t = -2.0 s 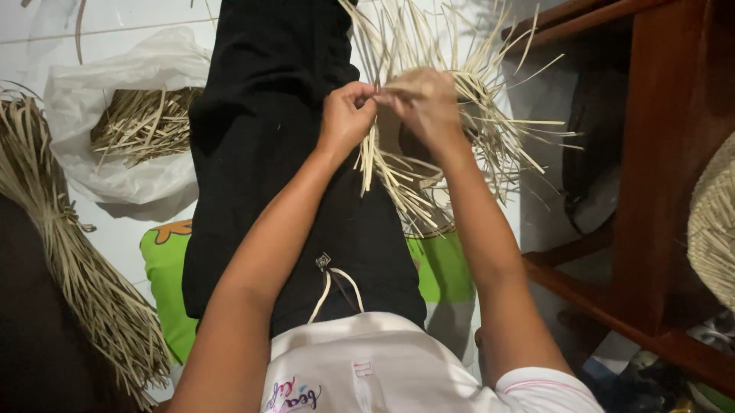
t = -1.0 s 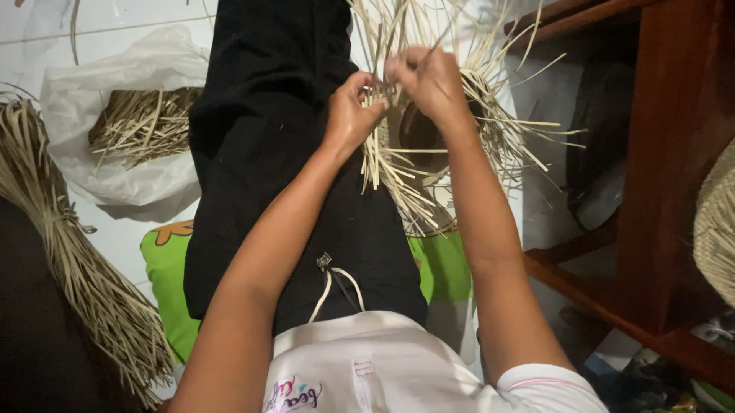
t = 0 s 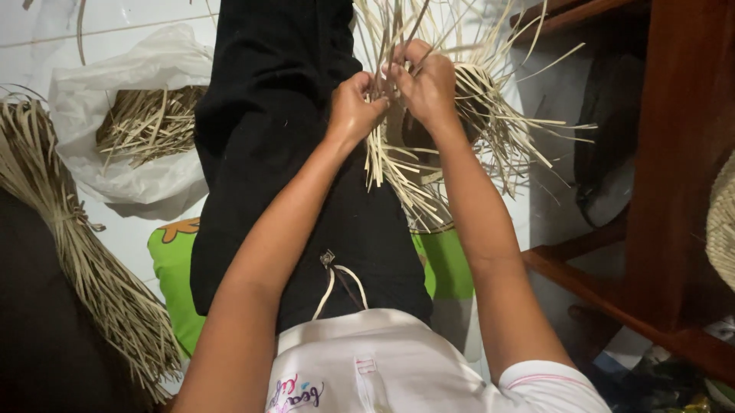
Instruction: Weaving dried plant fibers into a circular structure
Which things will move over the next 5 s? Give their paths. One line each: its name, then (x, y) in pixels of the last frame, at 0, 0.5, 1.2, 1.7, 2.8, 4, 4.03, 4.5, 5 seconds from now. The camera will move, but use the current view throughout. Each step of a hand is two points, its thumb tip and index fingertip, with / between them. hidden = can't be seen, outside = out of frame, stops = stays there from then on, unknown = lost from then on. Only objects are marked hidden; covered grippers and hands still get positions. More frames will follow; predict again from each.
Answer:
partly woven straw basket: (431, 122) (431, 119) (431, 118) (429, 118) (434, 117) (446, 123) stops
left hand: (385, 98)/(382, 92) (383, 91)/(381, 97) (382, 93)/(380, 96) (387, 87)/(392, 89) (390, 87)/(386, 93) (409, 85)/(406, 90) (410, 84)/(405, 92) (407, 97)/(403, 92) (405, 85)/(400, 92)
right hand: (389, 58)/(391, 66) (401, 91)/(406, 77) (396, 70)/(396, 71) (396, 83)/(394, 86) (395, 87)/(402, 82) (413, 72)/(423, 66) (409, 79)/(420, 75) (414, 58)/(423, 60) (413, 93)/(418, 84)

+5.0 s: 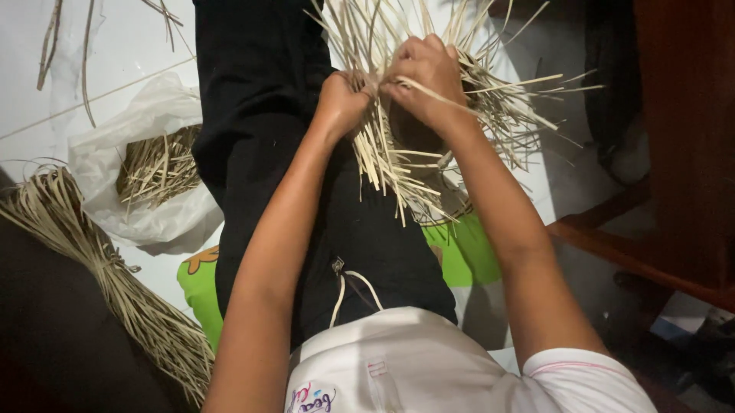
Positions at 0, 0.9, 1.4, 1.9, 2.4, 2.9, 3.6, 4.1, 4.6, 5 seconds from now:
left hand: (377, 85)/(374, 93) (380, 79)/(381, 85) (386, 88)/(379, 95) (387, 80)/(386, 81) (379, 84)/(371, 92) (391, 79)/(383, 80) (390, 82)/(383, 85) (385, 81)/(379, 84) (396, 73)/(378, 86) (387, 81)/(373, 66)
right hand: (381, 92)/(384, 82) (394, 69)/(402, 71) (381, 63)/(393, 60) (385, 81)/(393, 72) (385, 98)/(393, 91) (390, 73)/(403, 71) (399, 113)/(402, 108) (403, 79)/(410, 76) (423, 34)/(427, 27) (425, 52)/(426, 48)

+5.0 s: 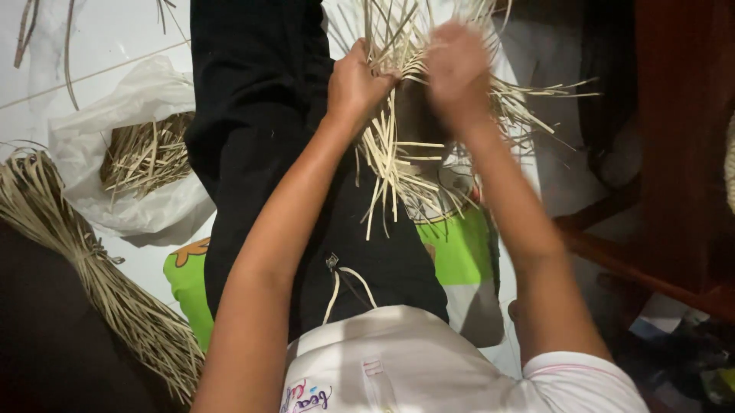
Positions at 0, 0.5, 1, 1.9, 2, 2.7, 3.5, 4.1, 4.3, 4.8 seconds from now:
partly woven straw basket: (425, 99) (423, 99) (420, 101) (458, 65) (444, 68) (417, 102) (418, 105) (408, 99) stops
left hand: (390, 75)/(376, 58) (307, 32)/(339, 37) (373, 60)/(374, 54) (402, 76)/(386, 30) (398, 90)/(382, 49) (382, 86)/(375, 55) (363, 97)/(358, 96) (358, 83)/(351, 107) (313, 74)/(349, 84) (353, 87)/(364, 59)
right hand: (431, 46)/(432, 43) (440, 126)/(422, 143) (453, 117)/(466, 113) (510, 43)/outside (496, 52)/(513, 7) (444, 108)/(459, 99) (448, 89)/(462, 48) outside outside (466, 65)/(465, 57)

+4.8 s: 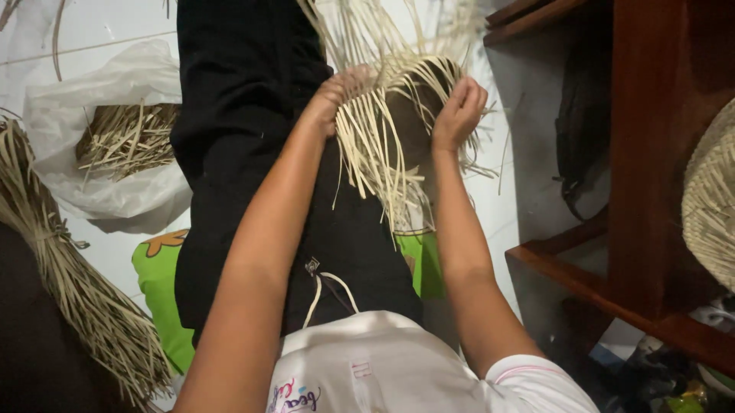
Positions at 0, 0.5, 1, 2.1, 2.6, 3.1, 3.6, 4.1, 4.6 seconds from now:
partly woven straw basket: (404, 109) (413, 122) (411, 117) (388, 133) (395, 128) (403, 122) stops
left hand: (355, 95)/(368, 69) (377, 87)/(383, 79) (333, 82)/(339, 70) (353, 108)/(349, 122) (354, 107)/(343, 124) (362, 107)/(362, 109) (384, 98)/(362, 101) (389, 94)/(362, 97) (383, 72)/(354, 89)
right hand: (465, 86)/(465, 79) (474, 99)/(473, 96) (475, 87)/(486, 76) (391, 89)/(387, 95) (425, 45)/(419, 39) (465, 61)/(459, 62) (477, 87)/(470, 85) stops

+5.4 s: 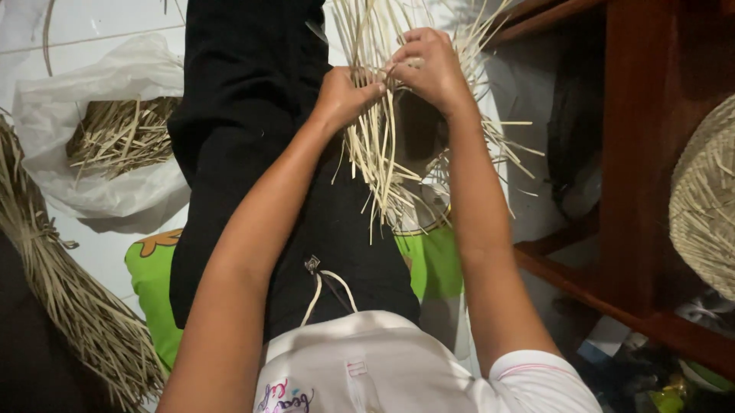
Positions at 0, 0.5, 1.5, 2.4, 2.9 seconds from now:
left hand: (383, 87)/(379, 87) (382, 85)/(377, 89) (389, 85)/(376, 88) (349, 30)/(327, 25) outside
right hand: (389, 67)/(392, 67) (421, 95)/(431, 92) unknown

